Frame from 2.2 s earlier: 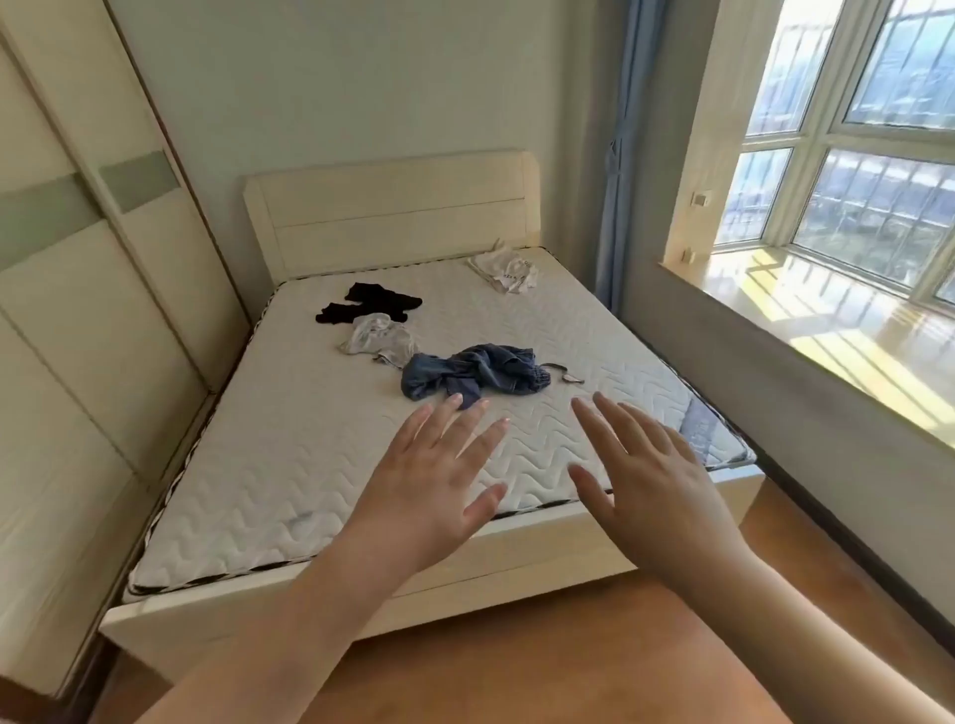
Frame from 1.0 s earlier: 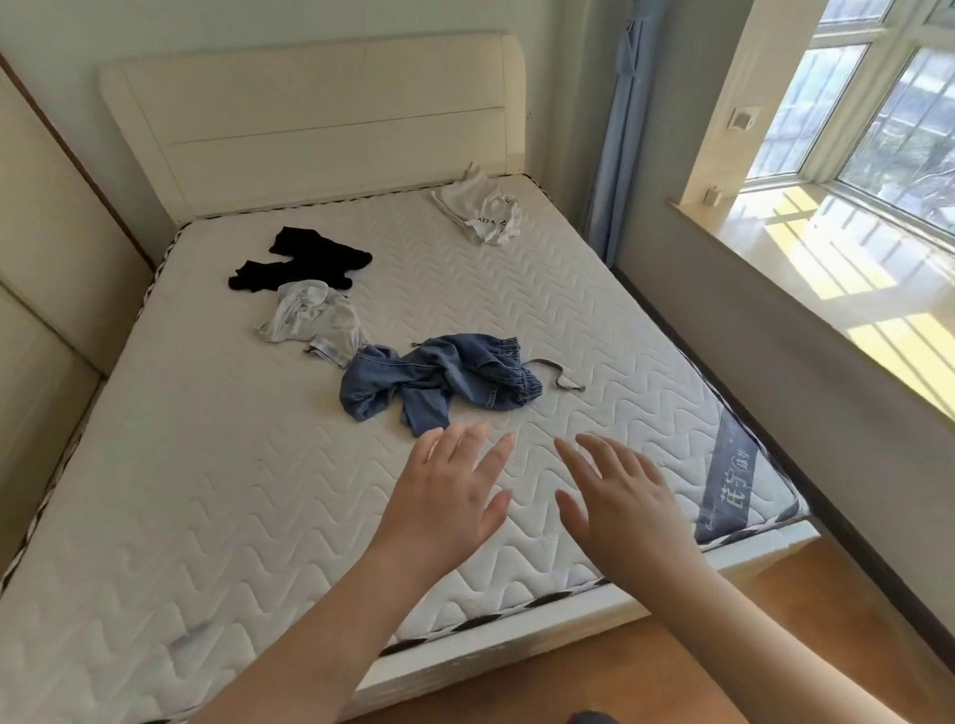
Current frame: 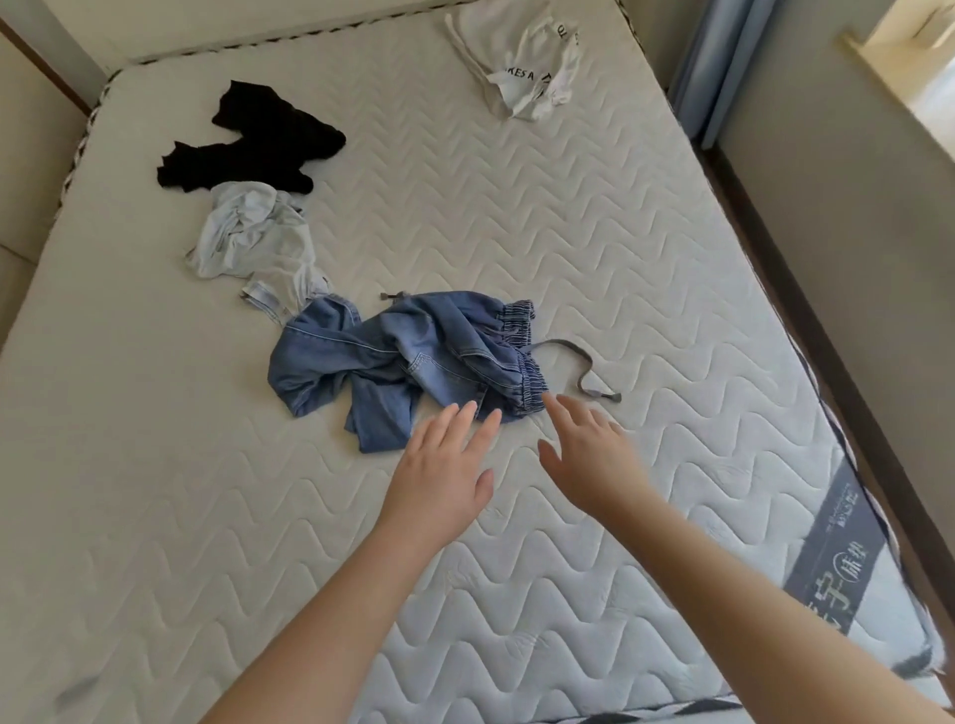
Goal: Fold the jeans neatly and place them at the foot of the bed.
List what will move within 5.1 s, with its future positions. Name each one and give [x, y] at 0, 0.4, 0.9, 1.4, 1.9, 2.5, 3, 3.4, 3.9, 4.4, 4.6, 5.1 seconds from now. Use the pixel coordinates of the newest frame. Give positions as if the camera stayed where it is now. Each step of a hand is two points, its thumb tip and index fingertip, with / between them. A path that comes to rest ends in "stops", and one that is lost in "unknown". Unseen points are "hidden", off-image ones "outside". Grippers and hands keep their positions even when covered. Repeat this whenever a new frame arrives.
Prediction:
blue jeans: [410, 355] [410, 355] [411, 358] [444, 418] [447, 425] [434, 423] [429, 406] [446, 398] [496, 456] [430, 505] [330, 570] hidden
left hand: [489, 463]/[494, 403] [483, 436]/[486, 392] [471, 437]/[471, 403] [548, 470]/[555, 451] [607, 499]/[599, 497] [509, 463]/[497, 468] [585, 423]/[602, 388] [573, 444]/[571, 428] [561, 427]/[527, 389] [195, 455]/[83, 373] unknown
right hand: [538, 436]/[546, 387] [523, 401]/[537, 366] [516, 410]/[515, 398] [596, 566]/[590, 535] [594, 567]/[599, 546] [594, 563]/[606, 537] [585, 554]/[600, 556] [596, 572]/[620, 554] [667, 526]/[662, 511] [713, 590]/[736, 550] unknown

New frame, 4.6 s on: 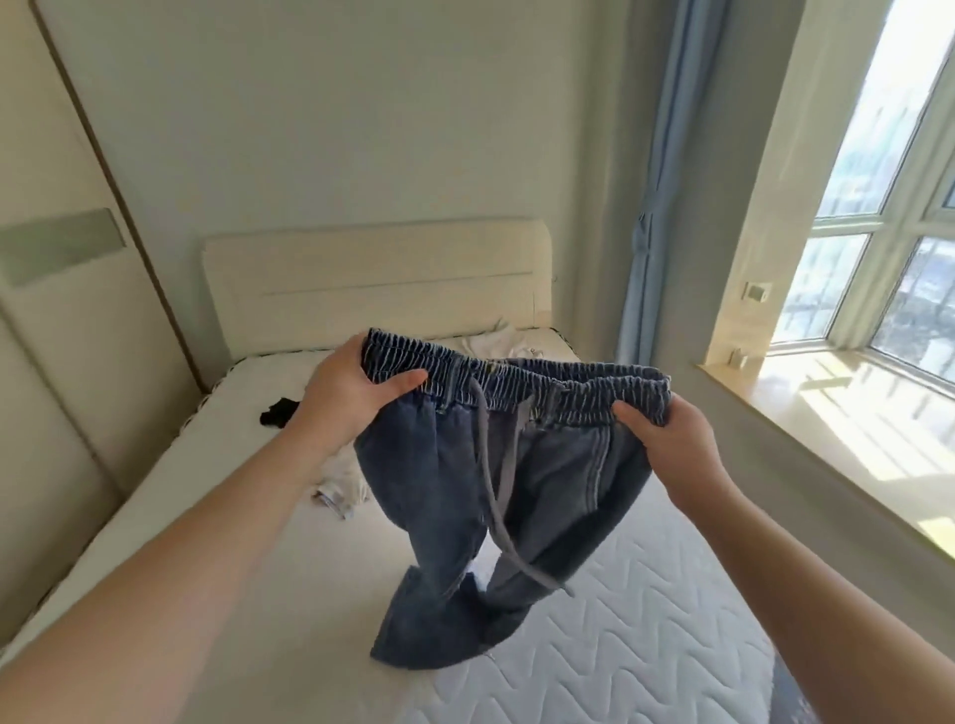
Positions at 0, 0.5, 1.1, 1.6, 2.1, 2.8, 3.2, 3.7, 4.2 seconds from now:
blue jeans: [485, 500] [436, 403] [489, 381] [475, 380] [389, 385] [368, 418] [380, 408] [408, 391] [446, 505]
left hand: [427, 369]/[397, 355] [274, 159]/[228, 114] [326, 173]/[339, 197] [329, 212]/[360, 233] [309, 224]/[327, 232] [315, 265]/[328, 260] [319, 258]/[329, 241] [370, 280]/[394, 164] [405, 380]/[407, 351]
right hand: [615, 401]/[619, 403] [662, 93]/[629, 159] [639, 205]/[627, 229] [591, 189]/[557, 224] [419, 225]/[403, 240] [447, 271]/[436, 254] [427, 264]/[428, 268] [393, 235]/[398, 215] [526, 370]/[517, 380]

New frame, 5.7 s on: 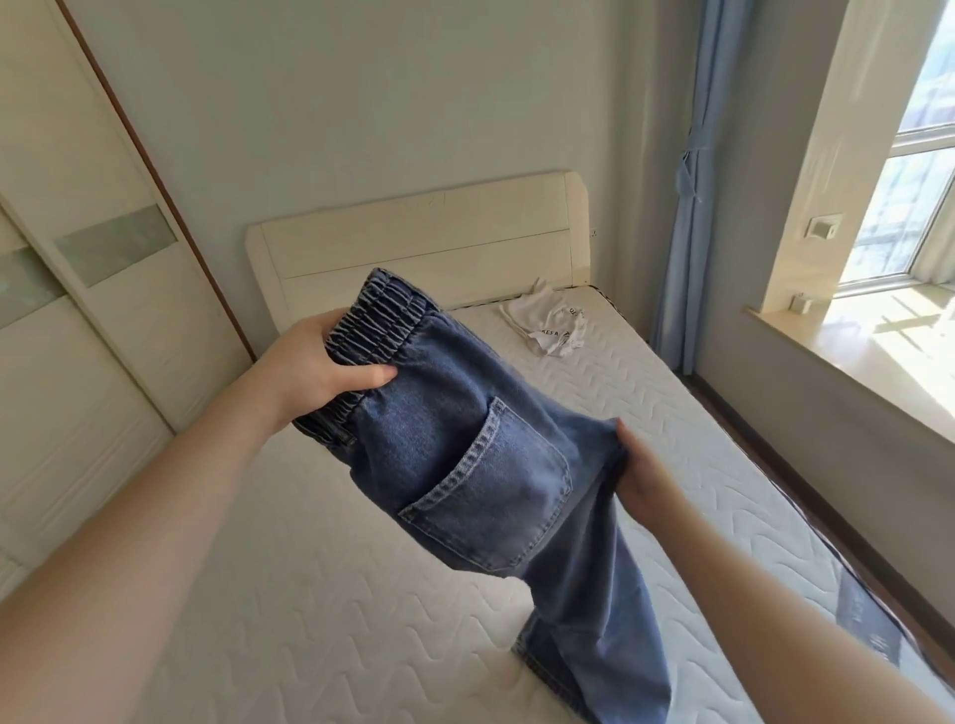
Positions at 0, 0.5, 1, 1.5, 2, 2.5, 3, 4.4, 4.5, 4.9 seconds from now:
blue jeans: [522, 493] [641, 397] [653, 535] [550, 649] [379, 715] [313, 698] [355, 696] [407, 702] [408, 695] [386, 673]
left hand: [397, 373]/[391, 335] [455, 359]/[448, 337] [485, 569]/[479, 548] outside outside outside [247, 713]/[249, 698] [523, 719]/[545, 709] [513, 710]/[536, 700] [386, 649]/[413, 636]
right hand: [606, 424]/[585, 431] [782, 248]/[780, 256] [690, 425]/[695, 435] [545, 575]/[553, 594] [370, 624]/[381, 631] [324, 610]/[329, 611] [394, 649]/[399, 637] [616, 693]/[616, 696] [607, 686]/[608, 686] [496, 629]/[501, 637]

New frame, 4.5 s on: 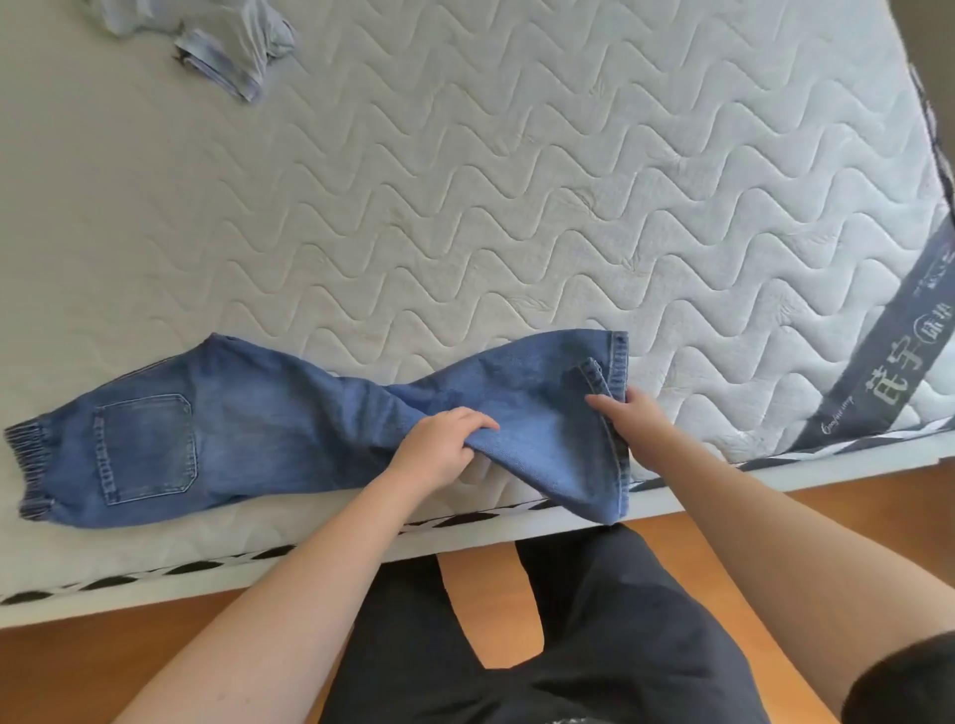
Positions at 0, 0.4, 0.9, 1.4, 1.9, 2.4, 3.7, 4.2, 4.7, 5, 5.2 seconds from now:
blue jeans: [325, 430] [267, 443] [47, 467] outside outside outside [232, 542] [456, 434] [531, 388] [523, 394] [473, 404]
left hand: [466, 440]/[495, 423] [259, 419]/[298, 397] outside [47, 514]/outside outside [119, 431]/[180, 414] [527, 378]/[553, 362] [632, 296]/[610, 289] [663, 279]/[655, 280] [637, 292]/[642, 265] [563, 311]/[566, 286]
right hand: [586, 396]/[587, 392] [432, 391]/[442, 386] [52, 389]/[68, 408] outside outside/[48, 404] [368, 474]/[469, 352] [621, 593]/[632, 639] [701, 431]/[719, 457] [728, 383]/[736, 400] [739, 394]/[749, 393] [679, 409]/[674, 430]

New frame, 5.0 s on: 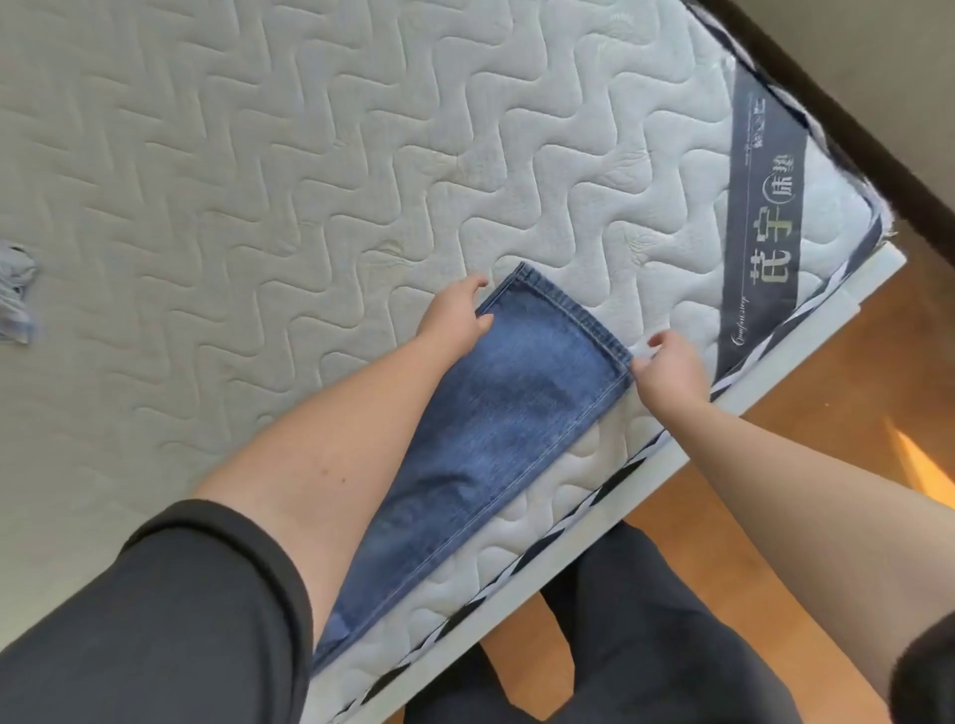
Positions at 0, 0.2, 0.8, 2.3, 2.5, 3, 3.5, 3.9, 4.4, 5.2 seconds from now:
blue jeans: [433, 485] [393, 522] [371, 544] [438, 481] [440, 480] [393, 518] [393, 518] [368, 513] [320, 558] [308, 620]
left hand: [487, 318]/[480, 285] [428, 378]/[421, 349] [319, 512]/[309, 496] [482, 339]/[471, 336] [488, 317]/[485, 306] [359, 436]/[364, 410] [203, 646]/[142, 620] [143, 677]/[137, 644] outside outside/[192, 706]
right hand: [638, 358]/[649, 349] [589, 409]/[597, 428] [416, 558]/[437, 562] [618, 373]/[637, 368] [624, 370]/[649, 367] [462, 467]/[463, 445] [247, 645]/[245, 596] [193, 649]/[198, 647] outside outside

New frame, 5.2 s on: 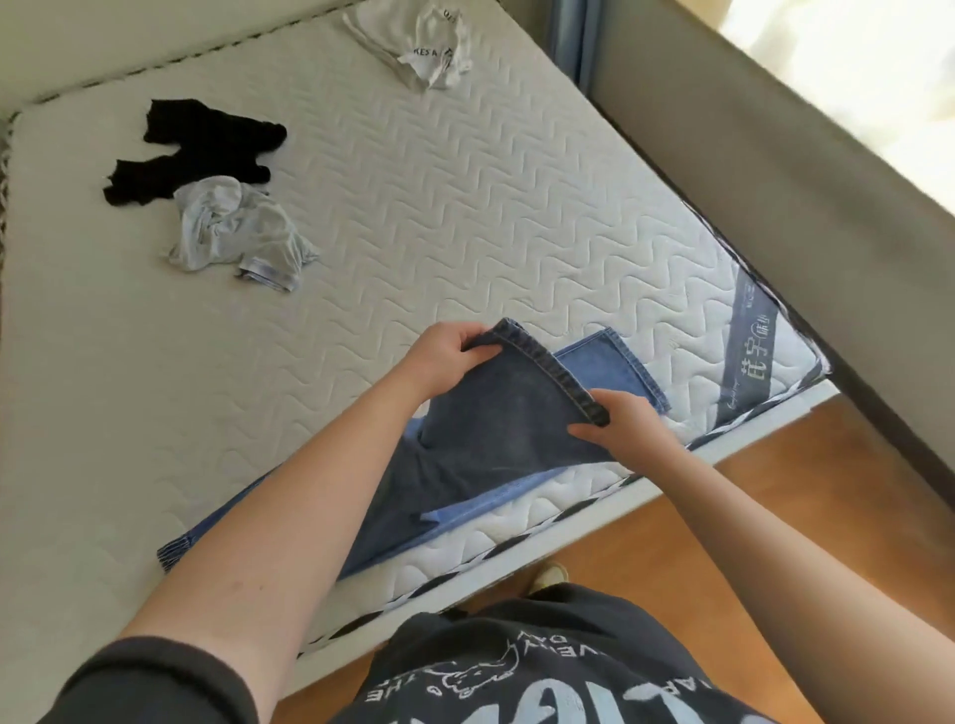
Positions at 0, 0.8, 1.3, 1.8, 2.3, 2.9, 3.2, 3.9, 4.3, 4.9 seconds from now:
blue jeans: [433, 470] [479, 442] [508, 446] [507, 474] [503, 477] [474, 487] [474, 487] [474, 487] [462, 496] [456, 506]
left hand: [494, 348]/[497, 354] [617, 286]/[608, 286] [615, 310]/[607, 310] [606, 335]/[599, 336] [609, 342]/[607, 329] [562, 338]/[571, 334] [461, 416]/[470, 405] [346, 457]/[346, 439] [365, 423]/[356, 407] [367, 434]/[354, 424]
right hand: [570, 426]/[574, 421] [692, 400]/[704, 403] [679, 384]/[682, 385] [661, 395]/[668, 400] [666, 402]/[675, 393] [655, 389]/[658, 380] [567, 408]/[565, 388] [425, 417]/[418, 398] [417, 412]/[419, 413] [397, 432]/[389, 412]

